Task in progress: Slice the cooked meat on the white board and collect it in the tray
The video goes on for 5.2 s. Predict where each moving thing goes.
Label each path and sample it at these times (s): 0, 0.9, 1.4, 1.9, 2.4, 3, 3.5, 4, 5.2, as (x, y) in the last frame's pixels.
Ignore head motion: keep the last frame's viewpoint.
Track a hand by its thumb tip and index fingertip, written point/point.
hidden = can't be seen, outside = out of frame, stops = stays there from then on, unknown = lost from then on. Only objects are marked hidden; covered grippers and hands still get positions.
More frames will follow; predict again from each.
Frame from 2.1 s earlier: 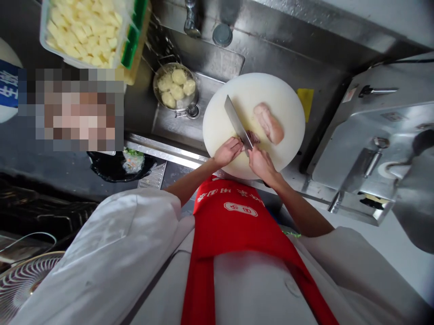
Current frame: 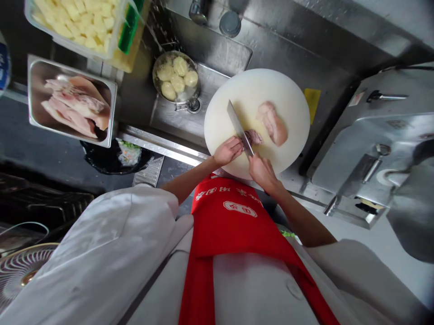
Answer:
steel cleaver with black handle: (241, 131) (238, 119) (240, 134) (247, 147) (240, 129) (234, 120) (233, 121) (243, 144) (237, 126)
right hand: (251, 160)/(252, 160) (248, 150)/(249, 150) (251, 162)/(251, 163) (256, 169)/(257, 171) (251, 157)/(252, 158) (245, 150)/(246, 150) (245, 154)/(245, 154) (256, 173)/(256, 174) (247, 154)/(249, 154)

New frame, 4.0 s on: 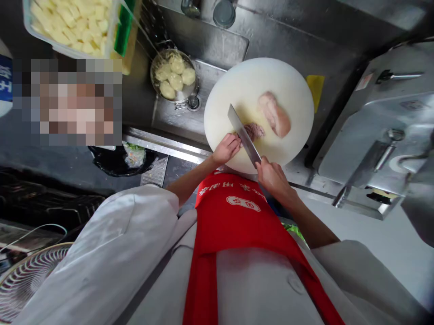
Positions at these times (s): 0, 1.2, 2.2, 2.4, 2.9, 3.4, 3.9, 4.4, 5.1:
steel cleaver with black handle: (245, 138) (238, 120) (247, 150) (231, 119) (242, 140) (231, 112) (233, 124) (240, 138) (240, 140)
right hand: (259, 166)/(260, 167) (249, 147)/(251, 148) (256, 173)/(258, 175) (244, 150)/(244, 150) (255, 167)/(256, 168) (243, 143)/(244, 145) (246, 156)/(246, 156) (254, 165)/(255, 167) (253, 168)/(256, 169)

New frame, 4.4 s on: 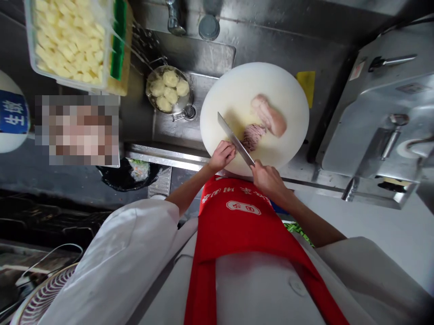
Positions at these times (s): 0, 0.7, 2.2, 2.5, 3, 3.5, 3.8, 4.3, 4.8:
steel cleaver with black handle: (237, 142) (237, 144) (235, 142) (231, 140) (231, 141) (223, 129) (240, 154) (234, 131) (236, 143)
right hand: (254, 168)/(255, 169) (254, 170)/(256, 171) (251, 168)/(252, 169) (246, 166)/(246, 167) (249, 166)/(250, 167) (237, 155)/(239, 156) (253, 176)/(256, 179) (246, 155)/(250, 156) (252, 166)/(255, 167)

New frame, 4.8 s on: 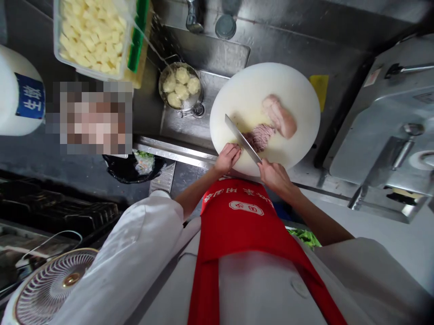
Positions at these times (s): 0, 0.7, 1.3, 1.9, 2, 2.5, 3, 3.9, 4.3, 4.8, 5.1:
steel cleaver with black handle: (244, 142) (238, 138) (234, 134) (255, 151) (259, 156) (246, 146) (242, 149) (246, 150) (254, 163) (239, 151) (254, 167)
right hand: (259, 165)/(261, 167) (254, 160)/(256, 162) (248, 154)/(251, 155) (273, 172)/(276, 173) (280, 178)/(282, 178) (263, 164)/(266, 165) (264, 167)/(265, 168) (264, 168)/(266, 170) (276, 185)/(274, 182) (267, 174)/(262, 172) (279, 188)/(276, 187)

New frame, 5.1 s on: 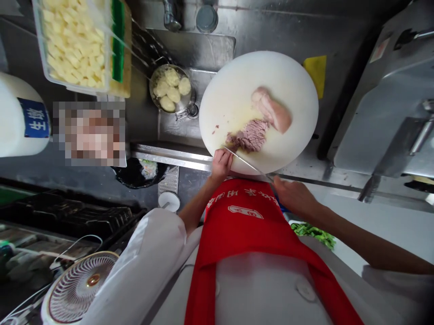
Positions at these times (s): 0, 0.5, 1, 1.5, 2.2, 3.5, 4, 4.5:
steel cleaver with black handle: (250, 165) (242, 159) (236, 158) (228, 151) (229, 151) (236, 159) (231, 147) (236, 158)
right hand: (276, 186)/(273, 185) (273, 183)/(268, 181) (267, 179)/(261, 174) (259, 174)/(253, 169) (259, 176)/(255, 174) unknown

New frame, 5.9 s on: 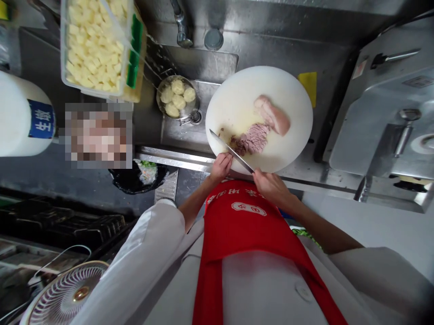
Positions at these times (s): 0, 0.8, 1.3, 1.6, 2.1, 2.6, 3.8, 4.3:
steel cleaver with black handle: (233, 152) (228, 148) (221, 139) (273, 129) (306, 170) (278, 175) (253, 154) (125, 152)
dark pink cooked meat: (252, 140) (251, 140) (253, 139) (247, 145) (261, 137) (255, 140) (251, 134) (94, 143)
left hand: (232, 161)/(234, 157) (231, 162)/(234, 158) (232, 162)/(234, 159) (234, 155)/(235, 151) (265, 146)/(269, 129) (243, 135)/(242, 119) (258, 144)/(259, 132) (96, 140)/(87, 132)
right hand: (255, 176)/(255, 176) (249, 170)/(250, 170) (240, 160)/(242, 161) (279, 165)/(280, 169) (299, 196)/(300, 207) (264, 193)/(265, 199) (237, 177)/(241, 186) (133, 171)/(145, 169)

